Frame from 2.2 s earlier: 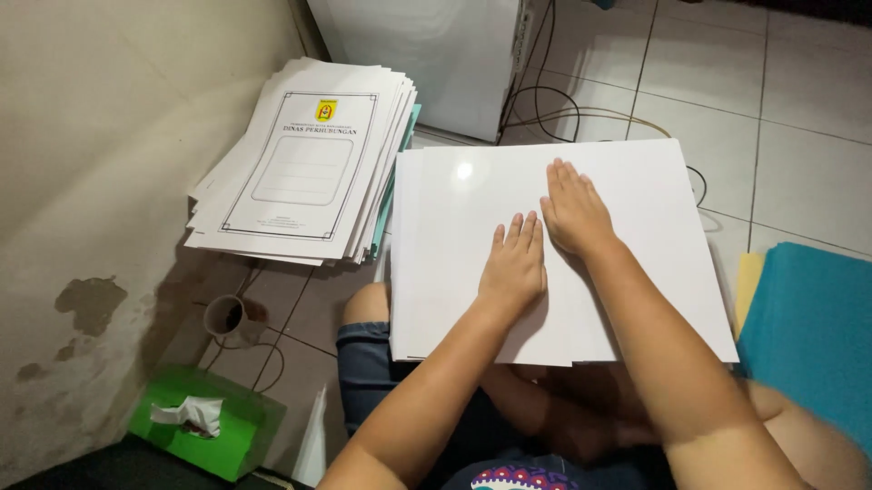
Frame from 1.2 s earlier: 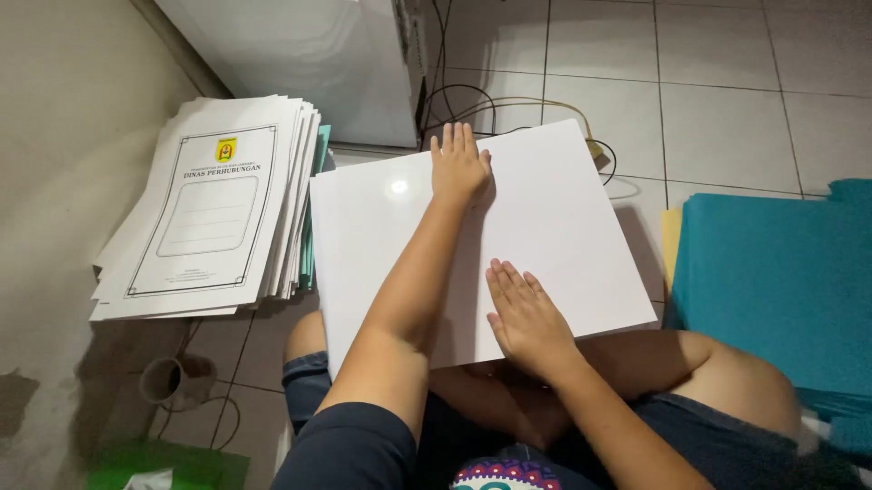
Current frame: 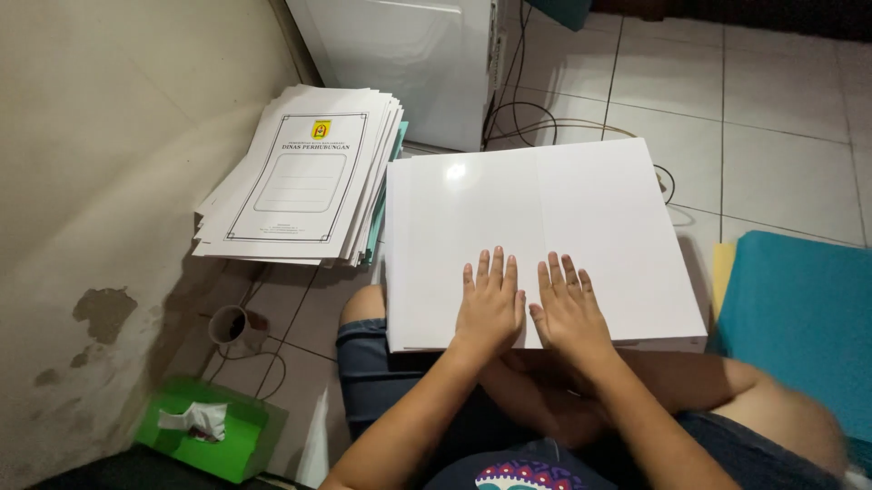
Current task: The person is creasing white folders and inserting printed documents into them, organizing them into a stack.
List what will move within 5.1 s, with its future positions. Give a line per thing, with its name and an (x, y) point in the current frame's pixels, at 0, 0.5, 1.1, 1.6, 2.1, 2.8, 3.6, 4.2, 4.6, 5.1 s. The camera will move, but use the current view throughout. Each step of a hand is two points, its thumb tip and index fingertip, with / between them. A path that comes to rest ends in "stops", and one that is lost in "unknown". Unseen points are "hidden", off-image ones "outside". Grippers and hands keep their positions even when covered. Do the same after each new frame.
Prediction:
white printed folder with yellow logo: (470, 249) (461, 272) (311, 159) (302, 173) stops
white printed folder with yellow logo: hidden (558, 247) (558, 247) (558, 247) (530, 246) (534, 245) (462, 244) (463, 248) (465, 247) (465, 255)
left hand: (525, 295)/(515, 262) (476, 349)/(493, 320) (241, 222)/(183, 218) (295, 248)/(266, 229) (545, 292)/(543, 263) (529, 291)/(535, 263) (456, 258)/(437, 231) (511, 238)/(505, 210) (507, 235)/(502, 208) (504, 237)/(502, 210)
right hand: (530, 301)/(543, 263) (566, 299)/(564, 310) (356, 207)/(363, 187) (393, 238)/(409, 206) (684, 298)/(698, 288) (706, 278)/(667, 258) (525, 299)/(528, 263) (515, 235)/(517, 205) (519, 247)/(525, 217) (511, 195)/(518, 169)

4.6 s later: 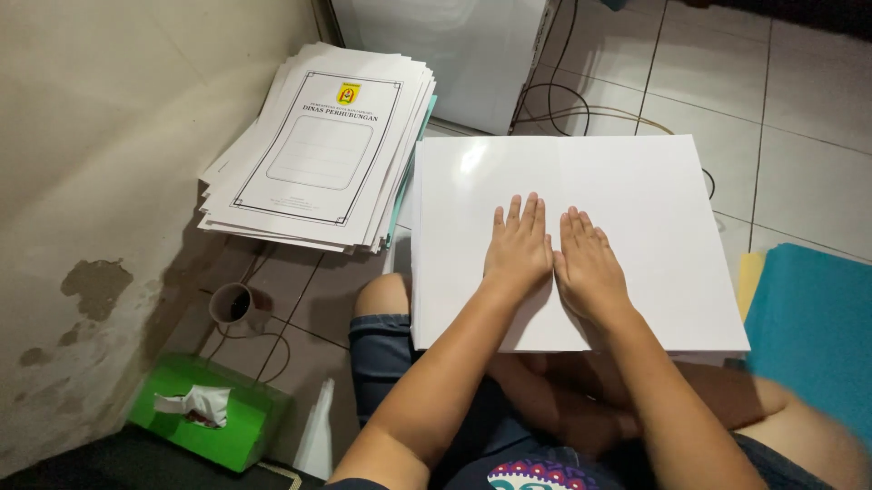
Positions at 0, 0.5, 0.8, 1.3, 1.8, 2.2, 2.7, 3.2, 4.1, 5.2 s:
white printed folder with yellow logo: (490, 241) (489, 249) (493, 241) (484, 244) (495, 237) (496, 243) (385, 135) (305, 153) stops
left hand: (546, 236)/(541, 205) (543, 238)/(542, 207) (557, 236)/(548, 203) (589, 164)/(577, 138) (557, 362)/(569, 317) (538, 354)/(557, 334) (240, 254)/(239, 228) (244, 206)/(188, 223) (593, 307)/(587, 268) (716, 333)/(676, 291)
right hand: (556, 249)/(564, 217) (551, 191)/(560, 163) (564, 315)/(570, 276) (566, 319)/(568, 279) (569, 311)/(578, 271) (604, 286)/(613, 256) (605, 284)/(604, 291) (599, 286)/(597, 290) (789, 304)/(782, 282) (725, 306)/(694, 260)

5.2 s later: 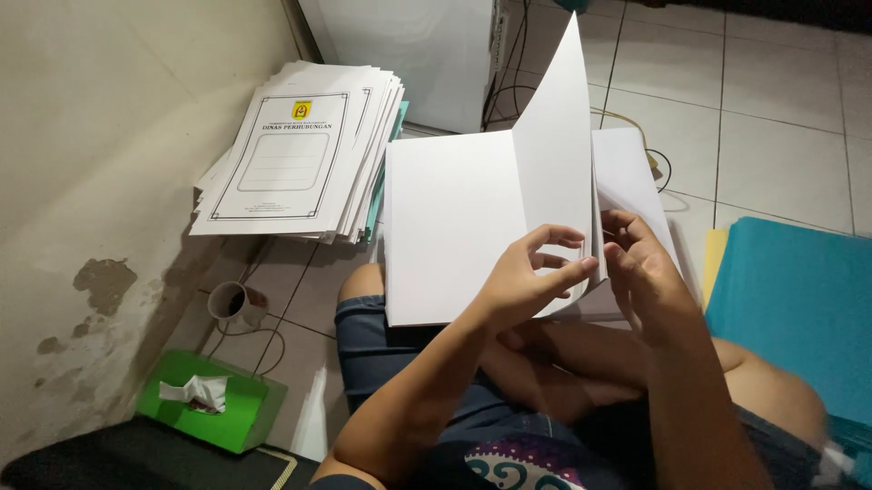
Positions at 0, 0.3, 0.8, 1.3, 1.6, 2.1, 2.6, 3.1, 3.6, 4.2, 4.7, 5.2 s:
white printed folder with yellow logo: (525, 218) (508, 223) (456, 225) (456, 230) (454, 228) (458, 233) (457, 229) (451, 233) (458, 230) (461, 230) (457, 232) (357, 165)
white printed folder with yellow logo: (597, 211) (606, 194) (600, 218) stops
left hand: (597, 262)/(582, 240) (491, 277)/(506, 239) (471, 262)/(464, 224) (502, 221)/(503, 196) (494, 214)/(490, 188) (490, 213)/(486, 188) (511, 226)/(511, 198) (527, 145)/(514, 122) (495, 249)/(487, 221) (492, 249)/(486, 222) (512, 343)/(528, 300) (273, 227)/(262, 238)
right hand: (609, 243)/(596, 213) (733, 232)/(718, 206) (511, 282)/(525, 248) (507, 243)/(512, 212) (507, 229)/(512, 200) (493, 159)/(499, 135) (509, 285)/(516, 250) (512, 289)/(517, 254) (509, 245)/(517, 216) (515, 267)/(526, 233) (555, 272)/(557, 246) (550, 274)/(558, 246)

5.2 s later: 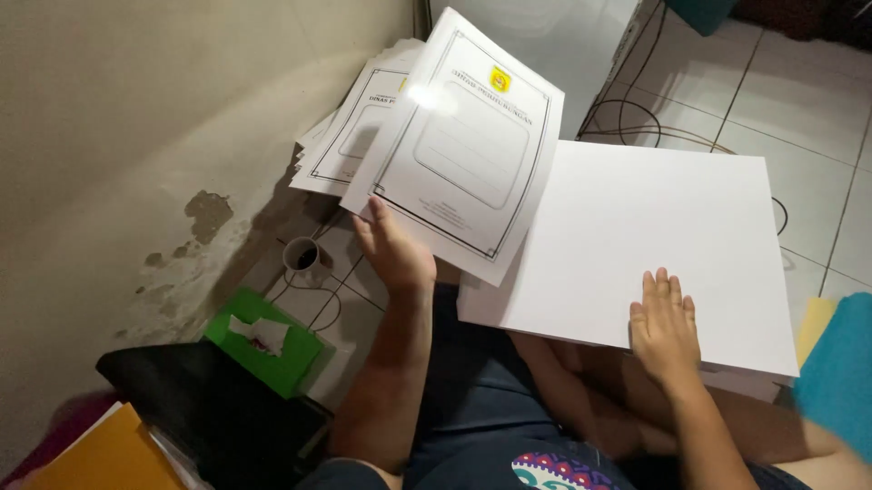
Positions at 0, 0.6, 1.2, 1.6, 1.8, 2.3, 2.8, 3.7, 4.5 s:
white printed folder with yellow logo: (463, 152) (407, 132) stops
white printed folder with yellow logo: (634, 248) (634, 248) (633, 250) (641, 243) (635, 238) (620, 236) (551, 233) (542, 226) (545, 226)
left hand: (383, 198)/(364, 205) (513, 222)/(500, 187) (644, 354)/(631, 286) (643, 340)/(627, 278) (639, 334)/(625, 280) (599, 302)/(615, 283) (575, 239)/(561, 206) (589, 231)/(589, 203) (589, 229)/(590, 203)
right hand: (635, 305)/(648, 277) (626, 303)/(643, 276) (781, 338)/(812, 324) (832, 336)/(833, 311) (821, 325)/(821, 301) (614, 338)/(617, 319) (598, 322)/(610, 286) (596, 254)/(611, 226) (603, 219)/(617, 192)

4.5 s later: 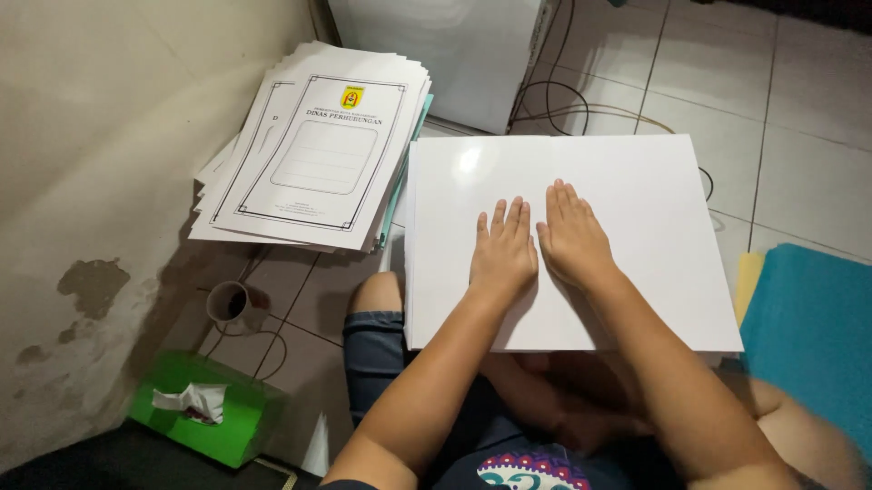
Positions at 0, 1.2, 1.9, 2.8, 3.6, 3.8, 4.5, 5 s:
white printed folder with yellow logo: (484, 241) (482, 241) (483, 243) (483, 240) (396, 169) (341, 136) stops
white printed folder with yellow logo: hidden hidden hidden hidden (573, 247) (573, 247) (551, 241) (571, 248)
left hand: (528, 240)/(526, 210) (541, 284)/(538, 249) (537, 286)/(535, 250) (560, 355)/(578, 320) (312, 283)/(315, 284) (231, 216)/(211, 216) (526, 299)/(516, 270) (572, 327)/(572, 290)
right hand: (541, 224)/(552, 193) (549, 286)/(558, 250) (551, 294)/(565, 256) (582, 306)/(590, 273) (583, 307)/(592, 272) (586, 309)/(594, 272) (674, 301)/(702, 281) (734, 317)/(752, 293)

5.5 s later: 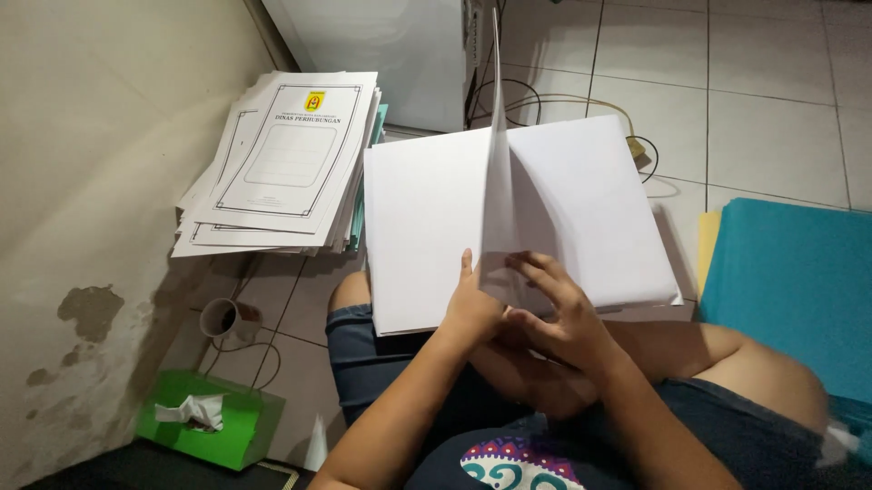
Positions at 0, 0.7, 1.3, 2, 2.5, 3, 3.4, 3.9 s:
white printed folder with yellow logo: (484, 218) (441, 229) (443, 228) (441, 226) (441, 227) (445, 229) (443, 228) (470, 191)
left hand: (516, 301)/(515, 260) (532, 287)/(533, 254) (485, 222)/(479, 192) (505, 186)/(497, 160) (498, 193)/(489, 167) (494, 280)/(486, 245) (494, 329)/(502, 263) (408, 304)/(398, 261)
right hand: (517, 302)/(514, 260) (514, 290)/(511, 251) (482, 174)/(485, 148) (500, 273)/(506, 241) (501, 275)/(508, 241) (482, 177)/(491, 152) (527, 164)/(513, 157) (512, 273)/(504, 262)

